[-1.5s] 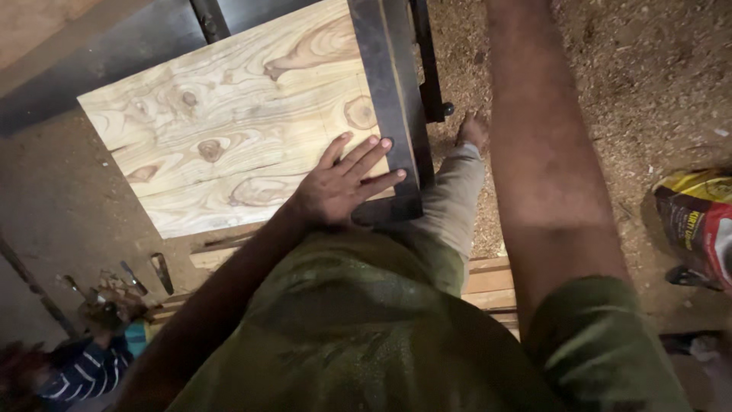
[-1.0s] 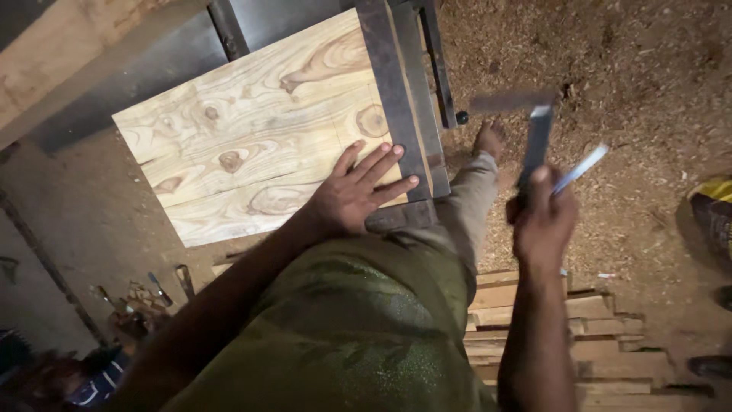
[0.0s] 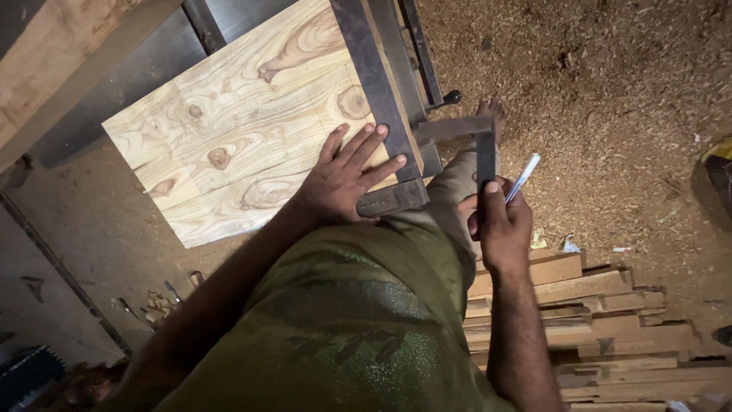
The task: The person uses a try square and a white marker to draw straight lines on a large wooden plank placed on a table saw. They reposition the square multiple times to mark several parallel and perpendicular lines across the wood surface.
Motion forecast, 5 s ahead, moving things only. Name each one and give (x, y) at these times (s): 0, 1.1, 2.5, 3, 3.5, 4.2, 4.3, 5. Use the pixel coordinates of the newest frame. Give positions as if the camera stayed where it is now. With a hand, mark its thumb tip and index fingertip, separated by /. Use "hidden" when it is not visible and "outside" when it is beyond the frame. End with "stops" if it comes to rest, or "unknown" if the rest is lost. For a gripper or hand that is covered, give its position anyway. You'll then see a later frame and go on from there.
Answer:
large dark metal try square: (376, 101) (380, 98) (373, 91) (376, 92) (376, 86) (371, 85) stops
small metal try square: (485, 144) (481, 146) outside hidden hidden outside stops
white and blue marker pen: (520, 180) (516, 181) outside (454, 91) (429, 176) (430, 134) (416, 106) (389, 12)
left hand: (389, 223)/(399, 157) (390, 229)/(400, 158) (387, 222)/(396, 155) (390, 189)/(401, 151) (393, 222)/(401, 154) (387, 215)/(396, 152) (385, 220)/(396, 154) (383, 203)/(396, 153)
right hand: (492, 183)/(476, 181) (490, 185)/(475, 183) (504, 5)/outside outside (416, 175)/(419, 169) (406, 140)/(408, 127) (396, 115)/(402, 101) (364, 39)/(375, 32)

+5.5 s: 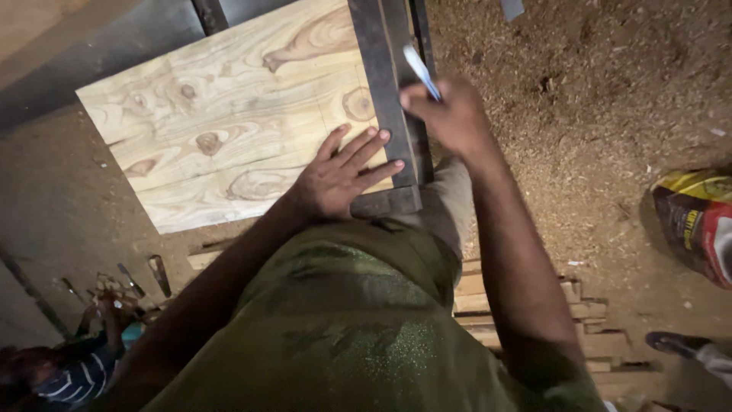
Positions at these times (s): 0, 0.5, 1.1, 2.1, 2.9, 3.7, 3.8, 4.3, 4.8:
large dark metal try square: (383, 97) (373, 107) (370, 98) (361, 98) (386, 96) (388, 108) (391, 106) (385, 97) (382, 92)
white and blue marker pen: (422, 73) (420, 165) (410, 158) (402, 164) (423, 151) (468, 165) (471, 174) (427, 188) (418, 70)
left hand: (381, 230)/(397, 164) (368, 257)/(382, 166) (140, 200)/(128, 190) (115, 157)/(118, 149) (96, 136)/(62, 123) (387, 225)/(397, 148) stops
right hand: (406, 100)/(405, 97) (387, 184)/(403, 169) (386, 177)/(391, 176) (378, 185)/(382, 188) (391, 172)/(407, 162) (439, 173)/(437, 166) (443, 181)/(436, 174) (415, 193)/(420, 186) (401, 84)/(408, 75)

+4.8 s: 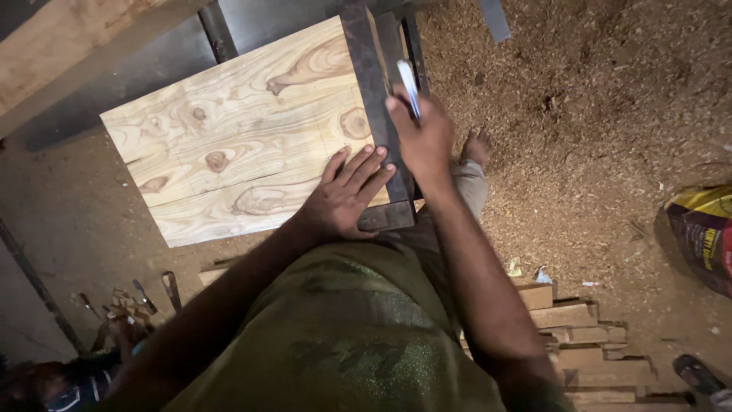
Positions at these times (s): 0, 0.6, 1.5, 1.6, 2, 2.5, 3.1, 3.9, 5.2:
large dark metal try square: (375, 110) (375, 114) (336, 133) (342, 131) (348, 129) stops
white and blue marker pen: (409, 89) (395, 62) (390, 212) (392, 213) (400, 213) stops
left hand: (382, 236)/(387, 166) (381, 233)/(386, 167) (341, 253)/(343, 176) (341, 248)/(346, 177) (344, 249)/(354, 177) (345, 254)/(354, 177) stops
right hand: (393, 103)/(400, 94) (378, 80)/(384, 77) (367, 224)/(363, 219) (367, 220)/(364, 213) (376, 220)/(372, 211) (377, 219)/(373, 210) (377, 220)/(373, 207) (377, 220)/(374, 206) (382, 221)/(381, 211)

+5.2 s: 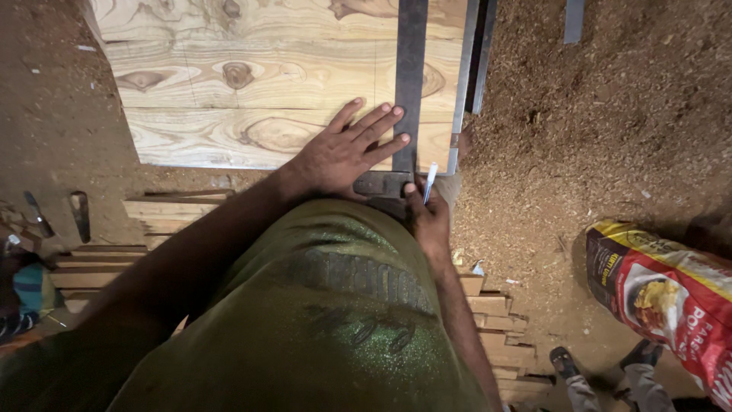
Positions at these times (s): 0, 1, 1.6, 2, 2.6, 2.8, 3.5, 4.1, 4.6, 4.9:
large dark metal try square: (408, 82) (408, 83) (411, 80) (428, 91) (444, 93) (444, 91) (443, 87) (443, 91) (450, 90) (450, 89)
white and blue marker pen: (430, 183) (439, 161) (474, 200) (450, 207) (450, 197) (451, 195) (450, 195) (452, 195) stops
left hand: (375, 219)/(405, 136) (378, 214)/(402, 136) (382, 203)/(407, 135) (394, 207)/(427, 139) (410, 206)/(448, 140) (406, 207)/(440, 137) (416, 208)/(447, 136) (418, 207)/(443, 136) (431, 202)/(447, 133) (434, 201)/(447, 132)
right hand: (411, 190)/(406, 180) (426, 140)/(431, 132) (475, 175)/(473, 157) (426, 188)/(449, 176) (436, 182)/(447, 168) (436, 182)/(445, 167) (433, 183)/(446, 168) (436, 179)/(446, 168) stops

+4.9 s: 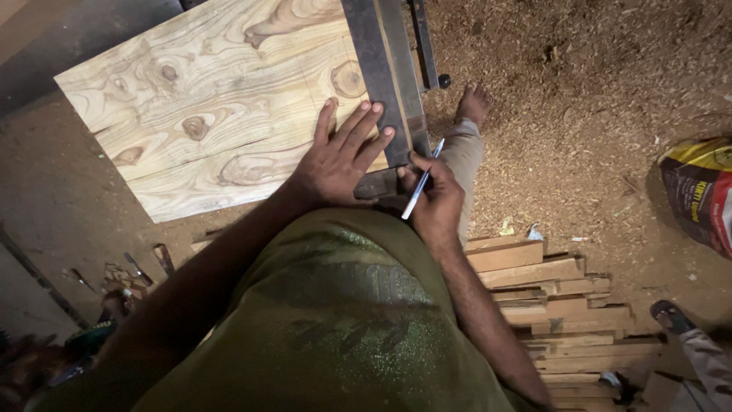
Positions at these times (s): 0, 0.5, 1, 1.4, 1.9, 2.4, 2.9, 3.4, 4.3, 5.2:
large dark metal try square: (377, 80) (376, 80) (376, 78) (374, 70) (365, 61) (371, 60) (373, 68) (372, 66) (337, 88) (338, 82)
white and blue marker pen: (422, 181) (417, 166) (480, 160) (433, 142) (392, 14) (407, 19) (447, 148) (443, 175) (398, 196) (399, 195)
left hand: (390, 200)/(385, 126) (389, 186)/(385, 126) (389, 197)/(386, 125) (392, 194)/(386, 124) (381, 191)/(384, 130) (382, 164)/(386, 124) (388, 191)/(385, 125) (384, 205)/(385, 128) (339, 223)/(347, 145) (348, 223)/(350, 144)
right hand: (403, 172)/(409, 156) (399, 156)/(410, 139) (465, 141)/(465, 139) (415, 129)/(419, 121) (370, 5)/outside (378, 9)/(397, 3) (419, 136)/(431, 131) (422, 160)/(437, 161) (375, 184)/(372, 176) (379, 182)/(372, 174)

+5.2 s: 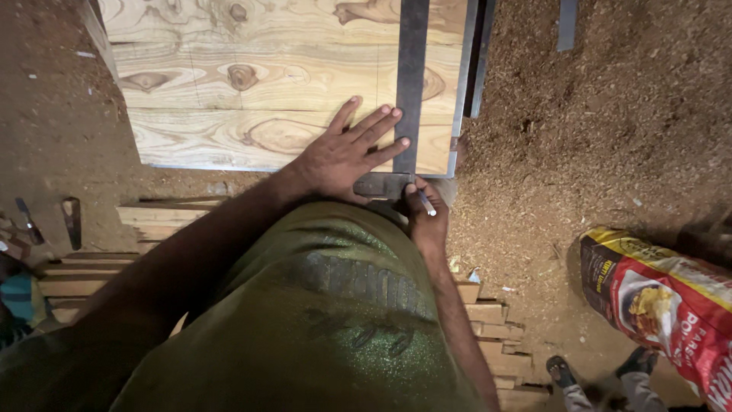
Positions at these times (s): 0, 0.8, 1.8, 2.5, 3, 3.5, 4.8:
white and blue marker pen: (424, 201) (425, 200) (446, 172) (434, 161) (451, 207) (444, 160) (447, 4)
left hand: (381, 213)/(405, 140) (380, 214)/(405, 140) (381, 214)/(405, 138) (387, 211)/(405, 135) (391, 201)/(406, 137) (386, 204)/(403, 140) (379, 159)/(406, 136)
right hand: (410, 185)/(402, 176) (410, 186)/(403, 179) (436, 153)/(442, 141) (423, 143)/(426, 131) (434, 184)/(432, 181) (430, 140)/(434, 132) outside

